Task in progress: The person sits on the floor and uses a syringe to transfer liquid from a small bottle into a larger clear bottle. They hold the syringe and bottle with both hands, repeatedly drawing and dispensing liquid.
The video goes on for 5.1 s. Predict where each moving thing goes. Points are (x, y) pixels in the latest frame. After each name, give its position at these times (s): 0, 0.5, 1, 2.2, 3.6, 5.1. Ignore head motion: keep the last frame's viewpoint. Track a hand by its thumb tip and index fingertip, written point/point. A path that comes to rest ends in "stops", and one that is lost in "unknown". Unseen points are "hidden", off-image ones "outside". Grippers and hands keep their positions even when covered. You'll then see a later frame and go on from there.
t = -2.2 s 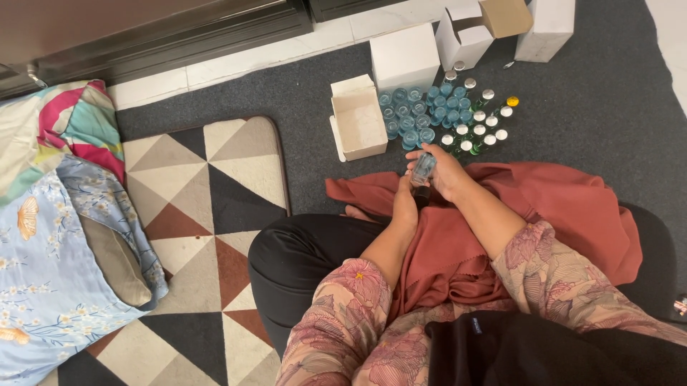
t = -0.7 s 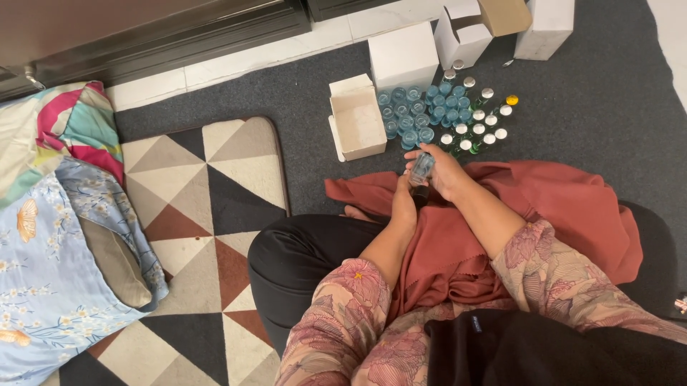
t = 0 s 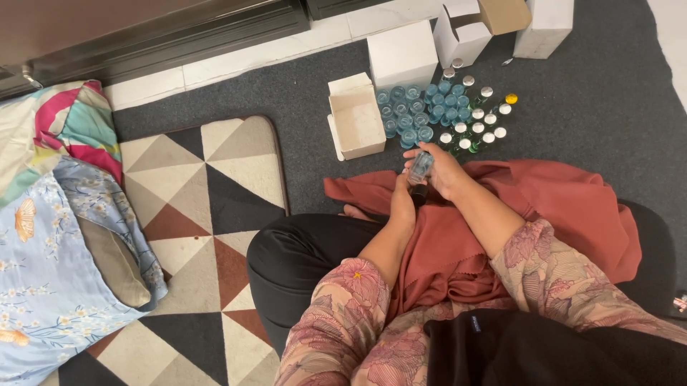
right hand: (424, 144)/(408, 156) (422, 144)/(407, 156) (420, 144)/(409, 156) (419, 146)/(407, 158) (421, 141)/(404, 151) (440, 131)/(419, 140)

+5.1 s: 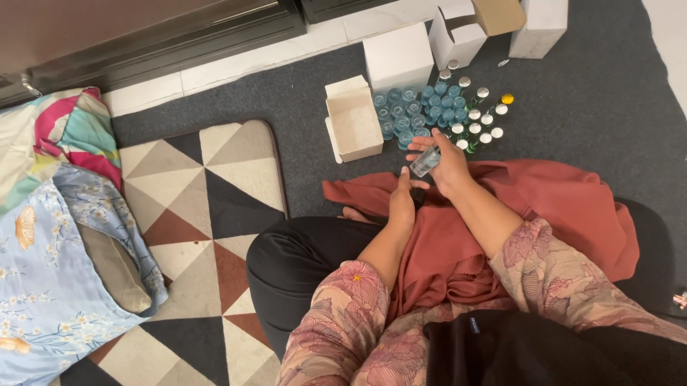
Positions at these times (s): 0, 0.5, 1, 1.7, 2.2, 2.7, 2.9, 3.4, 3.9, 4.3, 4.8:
left hand: (404, 168)/(427, 187) (402, 171)/(422, 178) (414, 178)/(413, 169) (410, 171)/(429, 188) (409, 171)/(424, 176) (412, 178)/(413, 176) (415, 177)/(414, 173) (398, 178)/(414, 174) (403, 171)/(424, 178) (402, 168)/(412, 179) (416, 175)/(406, 167)
right hand: (437, 130)/(416, 140) (427, 135)/(407, 145) (424, 139)/(408, 146) (428, 151)/(410, 141) (425, 149)/(407, 142) (420, 145)/(409, 147) (422, 142)/(409, 146) (424, 152)/(407, 145) (421, 157)/(404, 147) (416, 146)/(404, 152) (422, 142)/(407, 154)

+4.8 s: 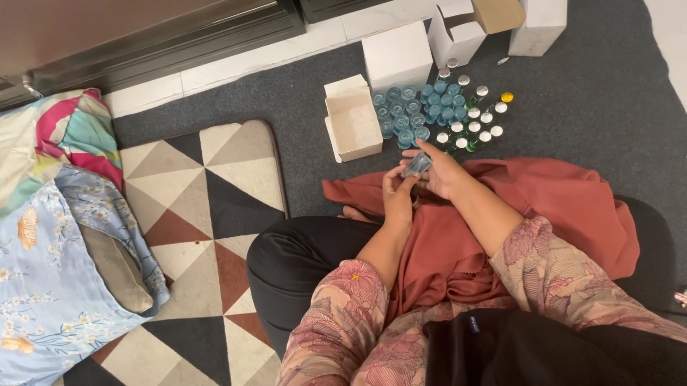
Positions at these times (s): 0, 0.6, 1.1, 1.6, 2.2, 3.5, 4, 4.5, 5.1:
left hand: (415, 175)/(404, 167) (391, 172)/(415, 174) (394, 174)/(413, 176) (399, 171)/(408, 175) (403, 175)/(406, 174) (400, 172)/(413, 172) (416, 177)/(413, 174) (416, 169)/(420, 171) (403, 168)/(430, 182)

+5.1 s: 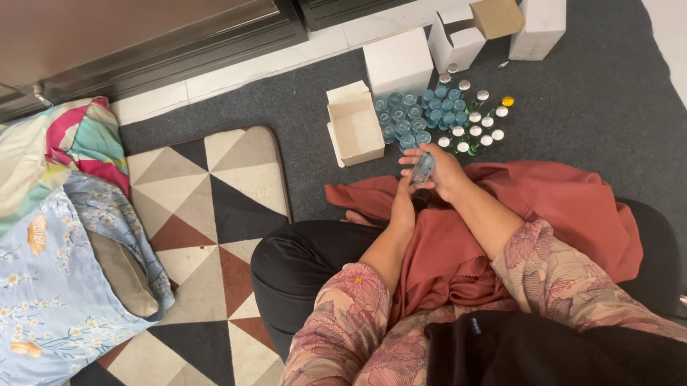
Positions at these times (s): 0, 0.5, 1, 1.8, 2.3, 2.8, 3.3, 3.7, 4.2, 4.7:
left hand: (405, 173)/(432, 186) (402, 174)/(426, 184) (403, 175)/(420, 181) (410, 175)/(414, 177) (415, 175)/(418, 174) (404, 172)/(427, 184) (405, 175)/(416, 178) (418, 179)/(412, 176) (421, 174)/(424, 178) (401, 176)/(422, 181)

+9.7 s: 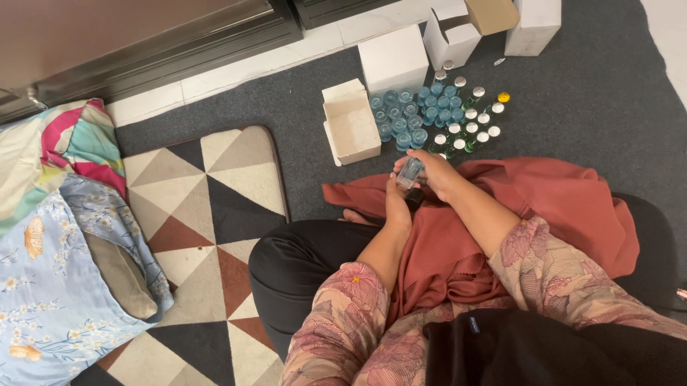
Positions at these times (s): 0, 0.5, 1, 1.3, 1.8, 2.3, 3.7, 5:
right hand: (412, 151)/(400, 164) (410, 154)/(400, 164) (410, 154)/(399, 164) (409, 153)/(399, 165) (410, 153)/(400, 165) (411, 153)/(399, 165) (412, 153)/(399, 164) (403, 158)/(399, 147)

